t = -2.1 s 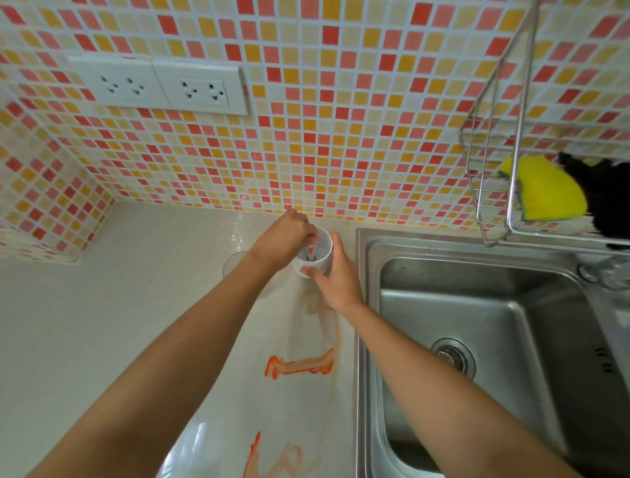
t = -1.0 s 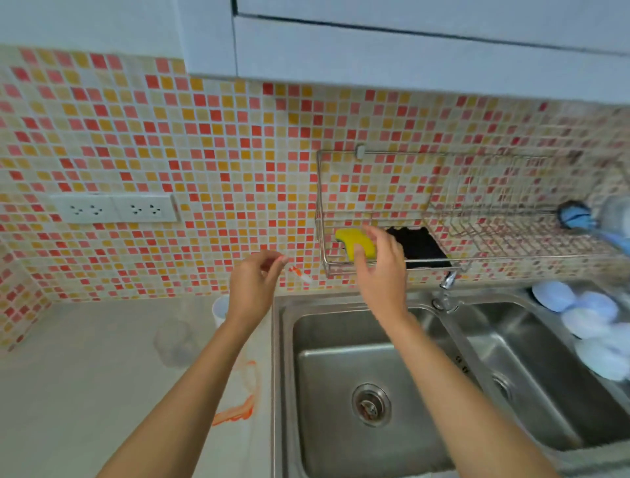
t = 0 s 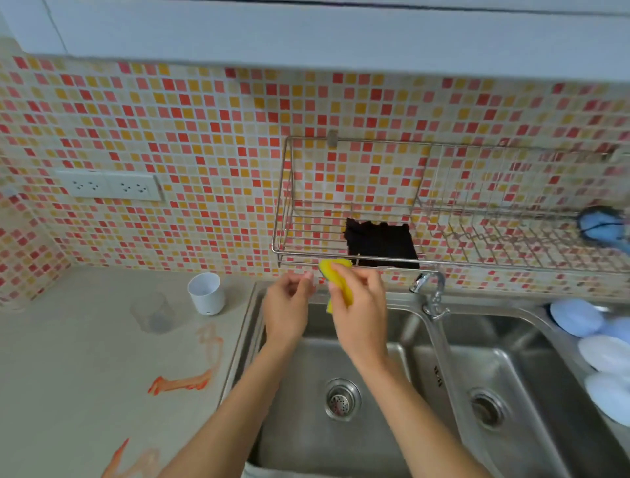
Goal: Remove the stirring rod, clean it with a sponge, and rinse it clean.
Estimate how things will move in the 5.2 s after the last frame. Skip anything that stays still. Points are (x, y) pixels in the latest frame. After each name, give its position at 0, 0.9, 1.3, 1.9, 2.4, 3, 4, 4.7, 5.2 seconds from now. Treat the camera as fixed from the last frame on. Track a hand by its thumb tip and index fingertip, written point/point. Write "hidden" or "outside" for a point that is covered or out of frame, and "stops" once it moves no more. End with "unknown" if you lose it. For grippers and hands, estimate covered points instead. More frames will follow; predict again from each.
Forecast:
white stirring rod: (315, 277) (348, 314) (346, 319) (342, 326) (351, 320) (360, 313) (368, 312) (373, 307) (382, 312)
yellow and green sponge: (337, 276) (367, 310) (358, 319) (350, 321) (354, 319) (379, 312) (373, 307) (392, 303) (435, 321)
left hand: (309, 271)/(313, 284) (342, 308)/(340, 314) (334, 309)/(334, 315) (341, 319)/(341, 329) (341, 317)/(339, 321) (352, 311)/(349, 312) (367, 317)/(366, 310) (364, 306)/(363, 310) (375, 313)/(374, 311)
right hand: (335, 283)/(334, 261) (364, 322)/(359, 302) (353, 334)/(350, 310) (359, 333)/(354, 320) (353, 337)/(351, 314) (378, 327)/(369, 306) (378, 323)/(375, 307) (393, 322)/(387, 296) (428, 325)/(448, 311)

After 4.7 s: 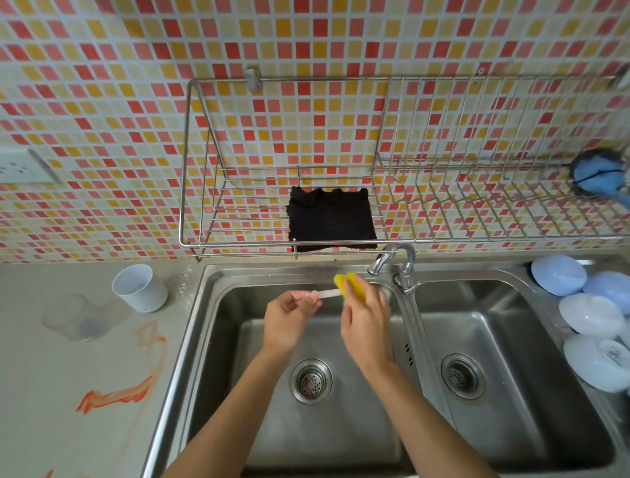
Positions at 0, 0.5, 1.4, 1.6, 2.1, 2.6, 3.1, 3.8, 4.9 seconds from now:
white stirring rod: (326, 294) (337, 300) (359, 285) (369, 287) (377, 283) (307, 292) (354, 295) (357, 291) (379, 282)
yellow and green sponge: (349, 286) (402, 298) (391, 296) (392, 296) (394, 298) (367, 305) (391, 305) (370, 293) (406, 285)
left hand: (314, 295)/(314, 298) (328, 301)/(327, 299) (345, 293)/(346, 290) (358, 295)/(358, 288) (364, 288)/(368, 276) (294, 297)/(293, 286) (343, 301)/(342, 291) (359, 296)/(360, 288) (369, 279)/(367, 279)
right hand: (352, 308)/(344, 279) (395, 304)/(418, 285) (388, 300)/(404, 276) (388, 301)/(406, 276) (402, 303)/(393, 278) (366, 286)/(353, 285) (395, 288)/(392, 277) (370, 298)/(370, 283) (400, 276)/(396, 283)

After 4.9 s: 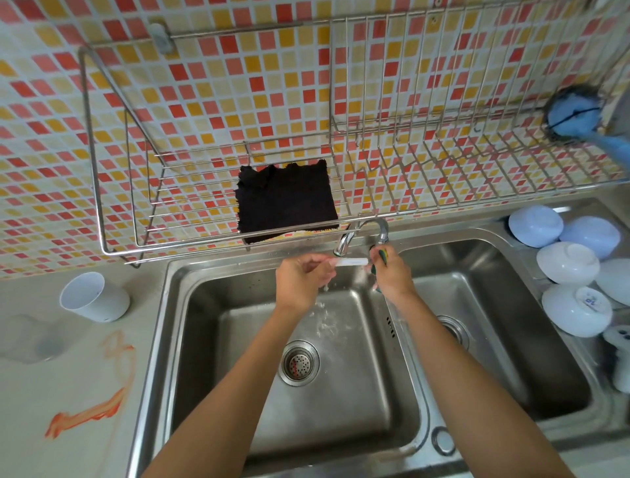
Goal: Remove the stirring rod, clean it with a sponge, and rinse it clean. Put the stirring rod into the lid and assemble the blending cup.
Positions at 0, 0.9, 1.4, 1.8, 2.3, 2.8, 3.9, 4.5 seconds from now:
white stirring rod: (348, 262) (302, 278) (272, 324) (247, 372) (209, 377) (129, 328) hidden (73, 298)
yellow and green sponge: (382, 257) (388, 258) (317, 312) (323, 334) (290, 339) (185, 184) (211, 210) (211, 210)
left hand: (337, 260)/(335, 261) (291, 278)/(289, 273) (266, 327)/(263, 320) (247, 365)/(246, 369) (199, 376)/(201, 364) (105, 323)/(107, 317) (24, 283)/(31, 277) (56, 287)/(67, 280)
right hand: (374, 250)/(371, 257) (377, 248)/(375, 260) (314, 287)/(316, 321) (304, 342)/(317, 349) (277, 367)/(286, 344) (171, 209)/(179, 207) (96, 329)/(127, 285) (75, 321)/(100, 279)

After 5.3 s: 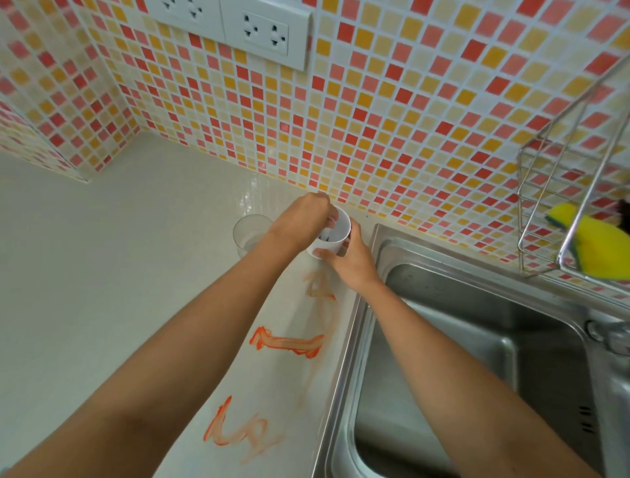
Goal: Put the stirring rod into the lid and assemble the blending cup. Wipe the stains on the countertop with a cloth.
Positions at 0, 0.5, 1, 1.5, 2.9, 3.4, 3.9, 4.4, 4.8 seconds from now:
white blender lid: (331, 234) (330, 234) (353, 244) (332, 222) (257, 240) (268, 242) stops
clear blending cup: (252, 235) (252, 235) (252, 235) (256, 239) (250, 263) (261, 267) (267, 266) stops
black cloth: (624, 215) (624, 215) (624, 215) (624, 215) (624, 215) (624, 215) (624, 215) (624, 215) (601, 238)
left hand: (325, 219)/(333, 211) (322, 222)/(326, 200) (319, 215)/(321, 194) (271, 262)/(223, 218) (270, 268)/(252, 231) (276, 277)/(257, 233) (319, 352)/(303, 302) outside outside
right hand: (312, 248)/(340, 216) (312, 248)/(340, 216) (365, 230)/(361, 237) (352, 210)/(347, 214) (238, 251)/(265, 201) (267, 242)/(292, 226) (366, 342)/(386, 298) outside outside

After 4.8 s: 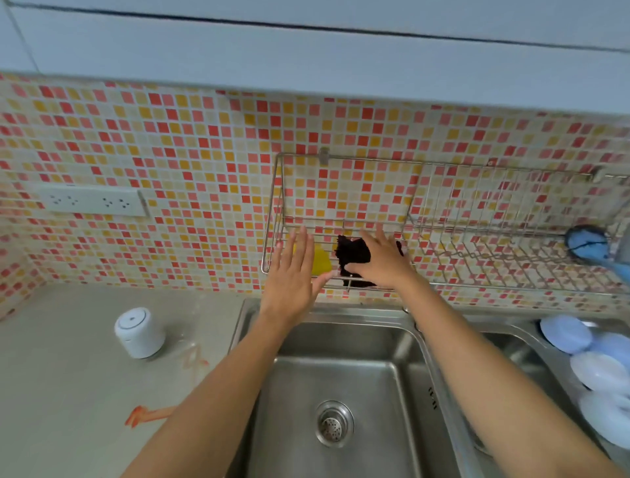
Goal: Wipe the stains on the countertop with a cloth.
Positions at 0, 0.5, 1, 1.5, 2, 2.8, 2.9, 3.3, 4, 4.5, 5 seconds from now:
white blender lid: (140, 331) (140, 331) (140, 331) (140, 331) (140, 331) (140, 331) (140, 331) (140, 331) (141, 327) (54, 332) (44, 336)
clear blending cup: (149, 355) (149, 355) (149, 355) (149, 355) (149, 355) (149, 355) (149, 355) (149, 355) (147, 353) (64, 364) (56, 367)
black cloth: (362, 260) (354, 256) (363, 248) (256, 355) outside (184, 476) outside (192, 449) outside (164, 450) (190, 406)
left hand: (333, 272)/(308, 234) (330, 273)/(305, 236) (284, 304)/(257, 262) (109, 378)/(103, 356) (59, 444)/(73, 416) (50, 451)/(69, 422) (45, 453)/(66, 421) (62, 417)/(70, 393) (152, 351)/(136, 317) (78, 352)/(49, 323) (71, 354)/(40, 328)
right hand: (345, 263)/(362, 228) (365, 261)/(361, 258) (388, 225)/(360, 228) (239, 337)/(225, 339) outside/(121, 467) (107, 470)/(140, 431) outside/(102, 464) (125, 438)/(154, 405) (112, 463)/(137, 422) (97, 438)/(122, 401) (121, 402)/(145, 370)

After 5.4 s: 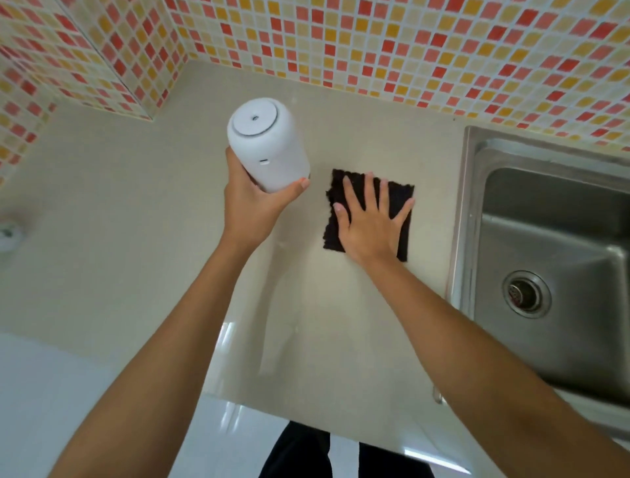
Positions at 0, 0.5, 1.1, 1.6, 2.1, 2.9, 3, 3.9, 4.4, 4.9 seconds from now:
white blender lid: (268, 143) (273, 153) (283, 159) (267, 147) (251, 129) (258, 154) (268, 158) (304, 172) (286, 166) (302, 184)
clear blending cup: hidden hidden hidden hidden hidden hidden hidden hidden (288, 206) (299, 222)
black cloth: (368, 215) (337, 237) (406, 239) (367, 204) (331, 289) (395, 232) (369, 294) (405, 225) (374, 247) (377, 260)
left hand: (306, 180)/(252, 133) (311, 191)/(256, 139) (322, 197)/(270, 146) (304, 182)/(256, 136) (290, 163)/(237, 120) (301, 186)/(250, 147) (310, 190)/(257, 147) (340, 201)/(290, 164) (322, 198)/(270, 153) (333, 214)/(282, 169)
right hand: (343, 205)/(353, 180) (306, 232)/(315, 203) (377, 232)/(390, 204) (335, 201)/(345, 173) (295, 298)/(295, 259) (363, 224)/(376, 195) (334, 295)/(338, 257) (372, 219)/(386, 188) (340, 246)/(352, 211) (345, 251)/(365, 219)

